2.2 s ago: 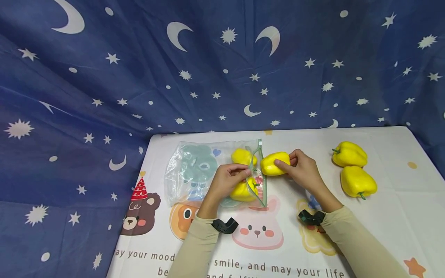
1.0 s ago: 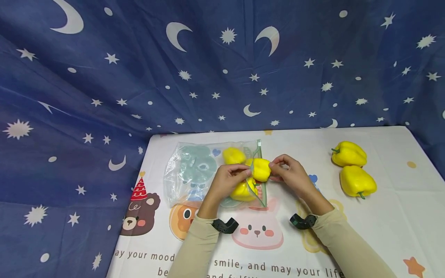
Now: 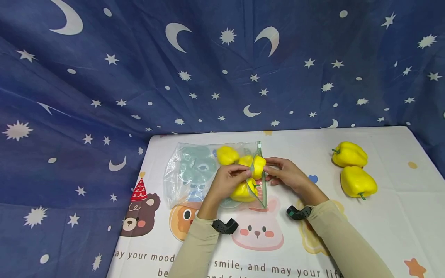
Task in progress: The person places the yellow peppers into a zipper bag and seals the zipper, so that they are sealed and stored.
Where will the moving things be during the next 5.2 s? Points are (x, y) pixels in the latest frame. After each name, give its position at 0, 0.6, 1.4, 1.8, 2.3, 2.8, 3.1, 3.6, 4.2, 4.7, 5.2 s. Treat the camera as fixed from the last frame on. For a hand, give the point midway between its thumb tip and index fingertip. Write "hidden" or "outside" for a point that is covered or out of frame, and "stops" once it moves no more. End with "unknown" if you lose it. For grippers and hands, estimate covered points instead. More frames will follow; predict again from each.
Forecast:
yellow bell pepper: (358, 182) (358, 182) (358, 182) (358, 182) (358, 182) (358, 182) (358, 182) (358, 182) (355, 183) (340, 182) (313, 178)
right hand: (262, 164) (265, 172) (259, 170) (263, 169) (287, 163) (320, 160) (340, 163) (354, 172) (350, 175) (334, 174) (310, 171)

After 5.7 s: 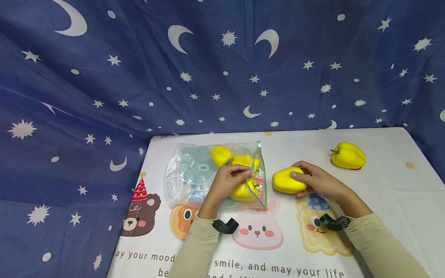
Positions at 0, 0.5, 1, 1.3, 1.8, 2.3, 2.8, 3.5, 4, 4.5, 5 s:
yellow bell pepper: (290, 180) (275, 184) (269, 184) (263, 186) (262, 186) (261, 187) (255, 187) (254, 189) (254, 190) (250, 191) (249, 191)
right hand: (289, 173) (277, 178) (273, 179) (268, 182) (273, 182) (272, 183) (265, 184) (268, 188) (267, 191) (262, 194) (262, 192)

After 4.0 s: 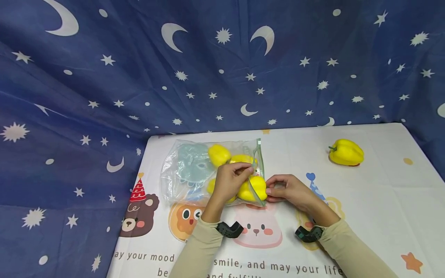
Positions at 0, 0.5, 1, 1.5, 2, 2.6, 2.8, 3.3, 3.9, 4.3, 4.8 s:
yellow bell pepper: (346, 152) (346, 152) (346, 152) (346, 152) (346, 152) (346, 152) (346, 152) (346, 152) (334, 158) (320, 157) (295, 159)
right hand: (265, 190) (260, 192) (260, 190) (259, 189) (285, 173) (330, 145) (341, 141) (343, 144) (334, 148) (325, 147) (299, 153)

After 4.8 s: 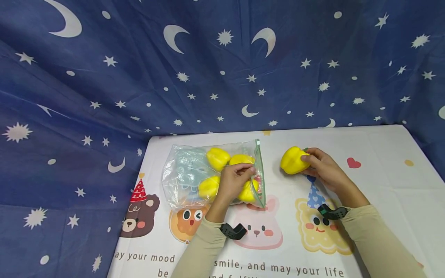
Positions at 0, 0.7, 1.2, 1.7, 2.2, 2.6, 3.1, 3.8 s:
yellow bell pepper: (296, 161) (273, 164) (267, 167) (258, 167) (256, 168) (253, 167) (250, 165) (245, 164)
right hand: (300, 154) (279, 161) (273, 165) (267, 166) (266, 166) (265, 167) (260, 167) (259, 169)

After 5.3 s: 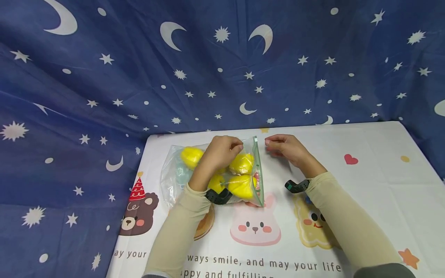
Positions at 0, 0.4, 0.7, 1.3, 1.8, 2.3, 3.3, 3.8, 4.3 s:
left hand: (242, 146) (242, 133) (247, 135) (251, 137) (253, 137) (252, 133) (253, 136) (252, 135) (249, 131)
right hand: (264, 142) (259, 140) (256, 140) (255, 141) (255, 141) (253, 146) (253, 151) (252, 158) (251, 166)

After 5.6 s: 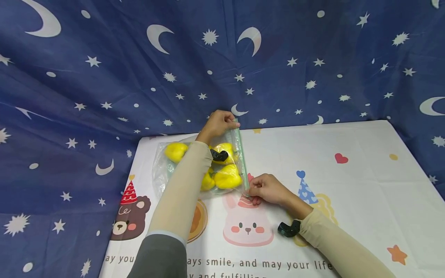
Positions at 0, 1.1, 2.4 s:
clear zipper bag: (202, 165) (202, 164) (250, 179)
yellow bell pepper: hidden (209, 153) (249, 163)
yellow bell pepper: (227, 178) (227, 179) (280, 201)
yellow bell pepper: (223, 153) (223, 156) (273, 178)
yellow bell pepper: (177, 152) (178, 151) (223, 161)
yellow bell pepper: (207, 181) (205, 182) (248, 196)
left hand: (236, 124) (239, 124) (217, 160)
right hand: (248, 194) (241, 152) (296, 172)

